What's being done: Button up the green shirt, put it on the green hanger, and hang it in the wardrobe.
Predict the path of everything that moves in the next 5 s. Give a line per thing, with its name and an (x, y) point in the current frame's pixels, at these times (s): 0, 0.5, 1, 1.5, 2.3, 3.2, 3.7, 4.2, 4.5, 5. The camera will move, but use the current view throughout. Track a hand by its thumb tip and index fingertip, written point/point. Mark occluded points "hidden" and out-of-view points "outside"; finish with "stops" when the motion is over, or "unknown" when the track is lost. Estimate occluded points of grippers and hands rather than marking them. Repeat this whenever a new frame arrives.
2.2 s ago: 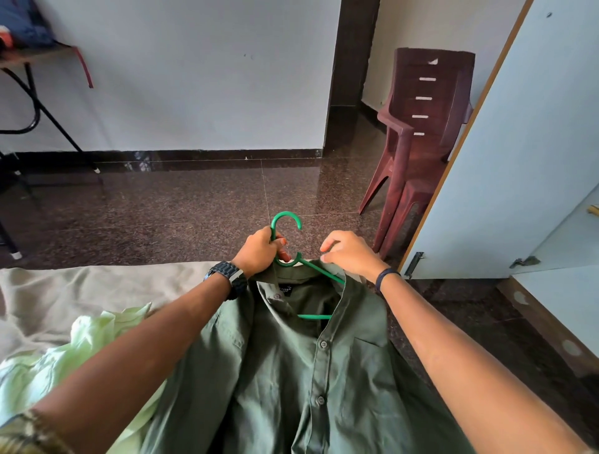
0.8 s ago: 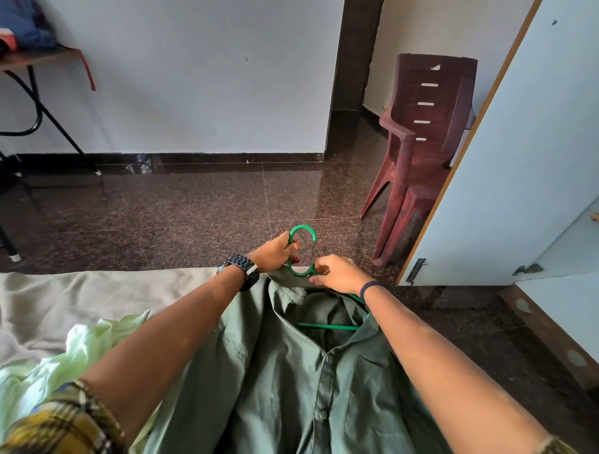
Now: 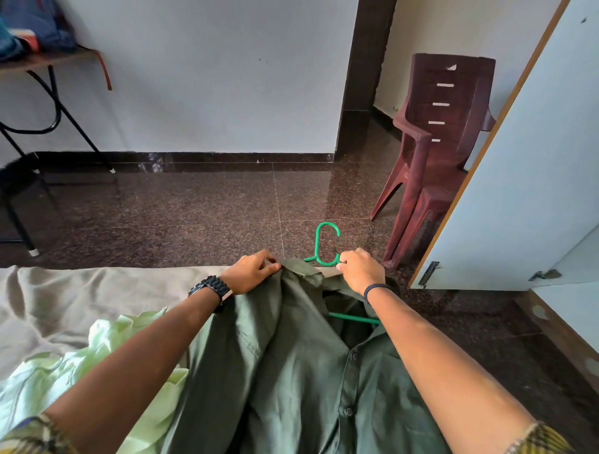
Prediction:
olive green button-up shirt: (314, 384) (308, 384) (307, 387) (312, 380) (318, 384) (312, 395) (309, 400) (307, 404) (306, 404) (309, 399)
green plastic hanger: (327, 264) (326, 261) (323, 266) (332, 259) (312, 268) (310, 273) stops
left hand: (278, 265)/(274, 260) (256, 272)/(241, 264) (217, 294)/(232, 288) (264, 272)/(265, 265) (294, 276)/(296, 255) (320, 316)/(318, 316) (308, 325)/(308, 324) (319, 321)/(317, 324) (318, 303)/(317, 306) (328, 299)/(316, 300)
right hand: (339, 262)/(343, 266) (339, 257)/(347, 255) (335, 264)/(342, 267) (345, 258)/(353, 261) (359, 261)/(347, 265) (346, 316)/(345, 304) (350, 327)/(343, 314) (341, 330)/(343, 308) (356, 321)/(351, 315) (355, 295)/(358, 302)

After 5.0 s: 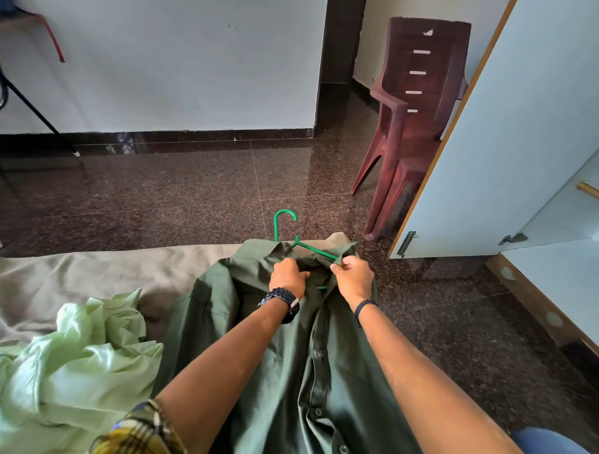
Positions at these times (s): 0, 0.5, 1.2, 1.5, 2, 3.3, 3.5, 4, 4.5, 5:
olive green button-up shirt: (290, 365) (292, 365) (293, 365) (292, 365) (293, 364) (295, 350) stops
left hand: (306, 271)/(295, 273) (305, 269)/(306, 269) (304, 268)/(304, 265) (303, 265)/(302, 263) (305, 266)/(303, 263) (286, 245)/(285, 246) (275, 247)/(274, 245) (287, 253)/(286, 251) (294, 251)/(292, 254) (290, 254)/(293, 258)
right hand: (332, 265)/(336, 271) (312, 269)/(315, 267) (316, 265)/(310, 267) (312, 270)/(309, 271) (312, 272)/(309, 273) (319, 240)/(323, 238) (299, 238)/(302, 233) (302, 255)/(302, 252) (303, 258)/(303, 255) (300, 255)/(297, 252)

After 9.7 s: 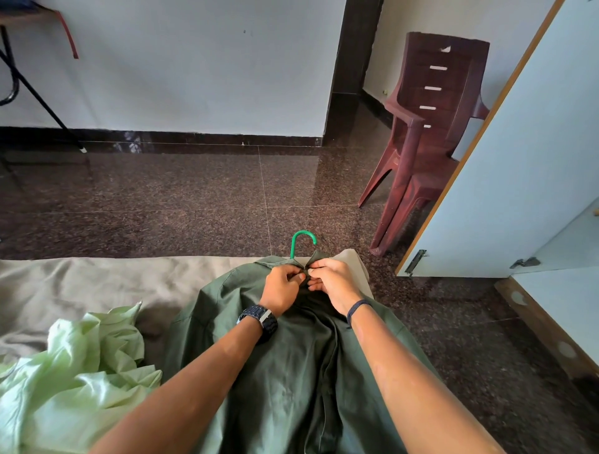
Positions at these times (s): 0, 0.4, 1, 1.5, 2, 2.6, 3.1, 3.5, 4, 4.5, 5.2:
olive green button-up shirt: (301, 373) (303, 372) (303, 370) (303, 370) (304, 369) (304, 369) (304, 372) (302, 369) (301, 370) (314, 372) outside
green plastic hanger: (300, 262) (300, 262) (300, 262) (300, 262) (300, 262) (300, 262) (300, 262) (300, 262) (300, 262) (329, 269) hidden
left hand: (301, 274)/(304, 277) (299, 274)/(304, 276) (298, 272)/(304, 276) (297, 266)/(300, 270) (294, 270)/(298, 272) (306, 260)/(306, 272) (301, 275)/(295, 266) (280, 271)/(282, 266) (277, 251)/(268, 248) (298, 270)/(299, 260) unknown
right hand: (310, 272)/(307, 269) (312, 269)/(310, 267) (306, 275)/(308, 272) (309, 276)/(310, 272) (309, 270)/(308, 273) (310, 270)/(308, 273) (326, 277)/(323, 275) (341, 283)/(334, 278) (346, 251)/(337, 250) (339, 286)/(341, 281) unknown

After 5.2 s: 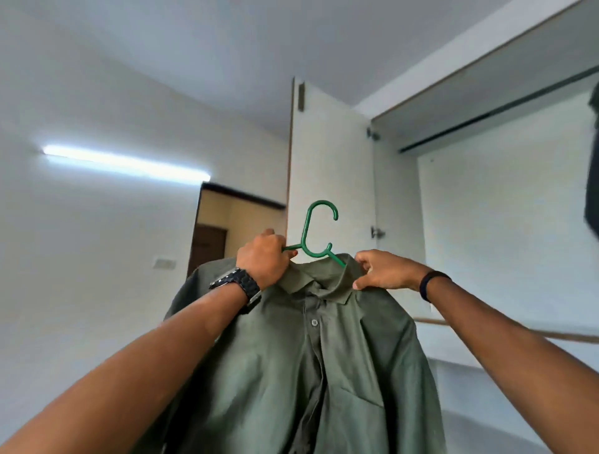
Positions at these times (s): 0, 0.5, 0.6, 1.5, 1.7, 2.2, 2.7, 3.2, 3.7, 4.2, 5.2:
olive green button-up shirt: (309, 384) (413, 305) (430, 305) (433, 334) (444, 328) (430, 327) (429, 334) (455, 369) (448, 323) (473, 236) (553, 172)
green plastic hanger: (315, 255) (403, 173) (412, 167) (408, 184) (410, 178) (397, 167) (394, 160) (432, 214) (419, 224) (444, 152) (523, 115)
left hand: (295, 249)/(281, 253) (377, 173)/(351, 171) (387, 168)/(356, 167) (382, 185)/(368, 204) (380, 182)/(360, 177) (321, 198)/(314, 206) (356, 257)/(315, 243) (379, 281)/(362, 257) (389, 265)/(376, 251) (420, 196)/(407, 186) (520, 143)/(507, 145)
right hand: (352, 289)/(350, 280) (454, 198)/(463, 206) (462, 195)/(470, 196) (468, 203)/(464, 213) (469, 189)/(470, 198) (500, 192)/(507, 202) (490, 166)/(510, 179) (516, 223)/(525, 238) (481, 229)/(483, 236) (502, 150)/(502, 155) (569, 105)/(569, 106)

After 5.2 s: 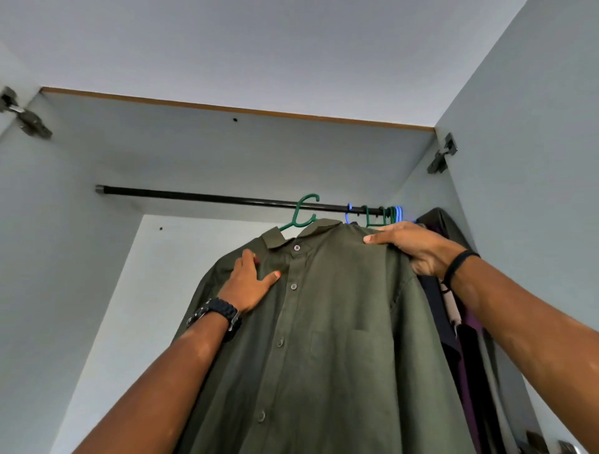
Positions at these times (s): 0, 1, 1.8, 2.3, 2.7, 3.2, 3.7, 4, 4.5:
olive green button-up shirt: (314, 360) (346, 309) (345, 324) (341, 363) (339, 362) (344, 369) (349, 368) (354, 371) (372, 366)
green plastic hanger: (302, 225) (321, 246) (325, 245) (318, 251) (318, 251) hidden hidden hidden hidden
left hand: (280, 272)/(259, 265) (324, 254)/(320, 252) (335, 266)/(326, 254) (360, 394)/(351, 377) outside/(359, 448) outside outside (274, 450)/(286, 451) outside
right hand: (363, 244)/(359, 245) (354, 226)/(359, 225) (352, 232)/(357, 230) (355, 343)/(359, 330) (373, 441)/(374, 417) outside outside outside outside

